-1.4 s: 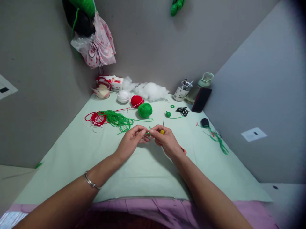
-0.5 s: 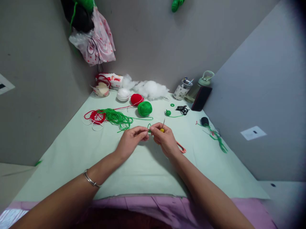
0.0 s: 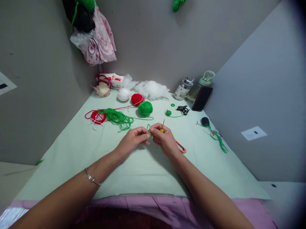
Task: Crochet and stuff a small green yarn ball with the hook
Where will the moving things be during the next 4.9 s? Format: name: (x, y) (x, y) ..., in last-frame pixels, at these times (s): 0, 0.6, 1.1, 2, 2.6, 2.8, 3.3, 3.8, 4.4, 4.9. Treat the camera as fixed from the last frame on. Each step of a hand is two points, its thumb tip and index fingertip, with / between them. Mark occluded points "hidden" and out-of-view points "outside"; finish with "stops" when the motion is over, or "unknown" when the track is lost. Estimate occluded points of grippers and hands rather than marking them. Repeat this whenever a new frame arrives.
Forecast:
yellow-handled crochet hook: (162, 130) (166, 128) (165, 125) (163, 143) (169, 134) (173, 126) (167, 126) (176, 137) (191, 160) (174, 185)
small green crochet piece: (149, 130) (147, 129) (145, 128) (145, 128) (148, 129) (148, 130) (151, 129) (154, 145) (159, 148) (159, 150)
left hand: (152, 134)/(149, 137) (149, 129)/(145, 131) (148, 127)/(144, 129) (147, 127)/(145, 129) (149, 129)/(147, 131) (150, 128)/(146, 131) (153, 131)/(151, 132) (134, 112)/(137, 134) (164, 153)/(166, 143) (165, 156)/(159, 132)
right hand: (149, 128)/(152, 131) (175, 112)/(161, 122) (154, 126)/(152, 127) (153, 134)/(146, 132) (156, 131)/(151, 131) (161, 125)/(156, 127) (158, 125)/(153, 125) (164, 136)/(158, 137) (170, 153)/(166, 153) (162, 159)/(158, 153)

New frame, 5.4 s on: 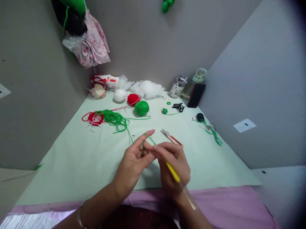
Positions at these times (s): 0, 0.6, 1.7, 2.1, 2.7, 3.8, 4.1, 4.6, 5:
yellow-handled crochet hook: (172, 171) (182, 153) (178, 164) (183, 158) (182, 149) (168, 180) (182, 156) (169, 185) (182, 159)
small green crochet piece: (155, 146) (156, 149) (154, 150) (155, 150) (152, 153) (153, 151) (155, 152) stops
left hand: (159, 149)/(154, 131) (160, 151)/(157, 135) (157, 149)/(155, 135) (157, 150)/(157, 138) (153, 151)/(154, 136) (156, 149)/(156, 139) (157, 150)/(156, 139) (156, 149)/(154, 135) (158, 151)/(158, 139)
right hand: (161, 153)/(157, 149) (164, 148)/(160, 148) (161, 151)/(156, 147) (164, 151)/(159, 148) (171, 149)/(162, 149) (161, 159)/(154, 153) (169, 151)/(162, 150) (158, 162)/(150, 156) (167, 152)/(160, 150)

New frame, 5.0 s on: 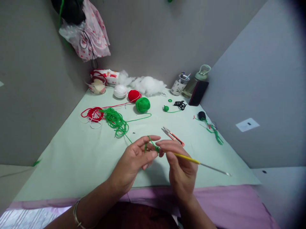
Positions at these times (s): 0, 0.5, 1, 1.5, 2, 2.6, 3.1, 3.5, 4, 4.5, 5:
yellow-handled crochet hook: (185, 158) (189, 150) (185, 159) (185, 148) (185, 152) (185, 158) (184, 155) (192, 158) (192, 162) (170, 178) (181, 149)
left hand: (160, 149)/(159, 137) (156, 147)/(158, 136) (159, 148)/(160, 137) (156, 149)/(157, 138) (157, 149)/(157, 136) (163, 153)/(160, 139) (161, 153)/(157, 132) (156, 148)/(154, 133) (155, 149)/(155, 137) (156, 147)/(157, 136) (156, 150)/(157, 140)
right hand: (169, 150)/(162, 148) (174, 148)/(168, 147) (166, 153)/(160, 150) (176, 147)/(169, 148) (170, 149)/(163, 148) (167, 150)/(162, 149) (167, 151)/(161, 150) (172, 154)/(163, 151) (171, 155)/(164, 152) (161, 157)/(154, 152) (165, 147)/(158, 146)

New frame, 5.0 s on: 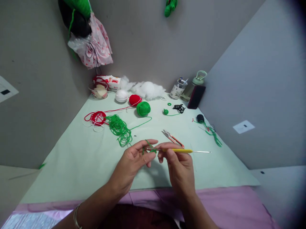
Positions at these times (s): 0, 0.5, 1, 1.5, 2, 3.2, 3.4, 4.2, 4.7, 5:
yellow-handled crochet hook: (181, 151) (175, 183) (175, 209) (164, 154) (184, 156) (186, 160) (165, 179) (178, 188) (187, 159) (187, 163)
small green crochet piece: (153, 151) (149, 177) (153, 199) (144, 153) (163, 153) (158, 154) (157, 152) (156, 154) stops
loose tangle of green yarn: (120, 129) (120, 129) (117, 112) stops
left hand: (158, 152)/(158, 142) (150, 172)/(148, 173) (153, 194)/(150, 192) (145, 149)/(143, 150) (164, 152)/(162, 143) (161, 152)/(159, 143) (160, 149)/(158, 141) (160, 153)/(157, 141) (161, 153)/(160, 145) (159, 152)/(157, 141)
right hand: (166, 149)/(160, 148) (145, 167)/(137, 161) (125, 83)/(123, 88) (154, 156)/(146, 146) (168, 152)/(165, 149) (166, 156)/(161, 151) (160, 162)/(155, 153) (163, 163)/(157, 157) (170, 154)/(166, 152) (170, 156)/(165, 155)

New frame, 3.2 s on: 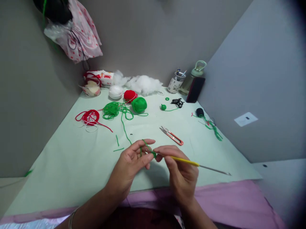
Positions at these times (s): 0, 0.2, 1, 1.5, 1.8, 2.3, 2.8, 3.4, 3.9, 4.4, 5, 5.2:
yellow-handled crochet hook: (184, 161) (162, 183) (176, 194) (186, 159) (186, 164) (190, 154) (191, 164) (182, 165) (192, 159) (175, 162) (174, 160) (175, 163)
small green crochet piece: (154, 155) (152, 152) (152, 155) (155, 156) (154, 156) (152, 155) (151, 158) (153, 159) (147, 154) (153, 158) stops
right hand: (163, 156)/(156, 152) (156, 163)/(150, 155) (159, 165)/(152, 158) (167, 154)/(162, 153) (167, 157)/(160, 156) (176, 153)/(168, 152) (170, 159)/(161, 157) (164, 157)/(158, 156) (172, 156)/(166, 154) (154, 158)/(156, 157) stops

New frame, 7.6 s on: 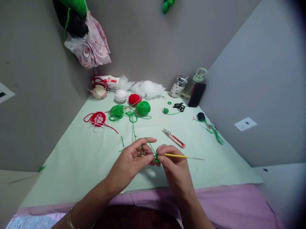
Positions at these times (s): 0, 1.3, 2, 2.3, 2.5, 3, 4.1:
yellow-handled crochet hook: (175, 156) (174, 156) (175, 158) (177, 163) (177, 167) (177, 161) (180, 157)
small green crochet piece: (156, 158) (156, 152) (155, 151) (158, 151) (159, 152) (156, 153) (153, 156)
left hand: (156, 155)/(156, 142) (152, 147)/(148, 140) (157, 152)/(147, 131) (158, 151)/(150, 132) (161, 153)/(153, 134) (157, 150)/(151, 133) (155, 152)/(149, 132)
right hand: (157, 156)/(159, 155) (157, 154)/(161, 153) (156, 152)/(158, 151) (158, 152)/(160, 153) (160, 153)/(160, 154) (161, 154)/(159, 148) (164, 153)/(160, 154)

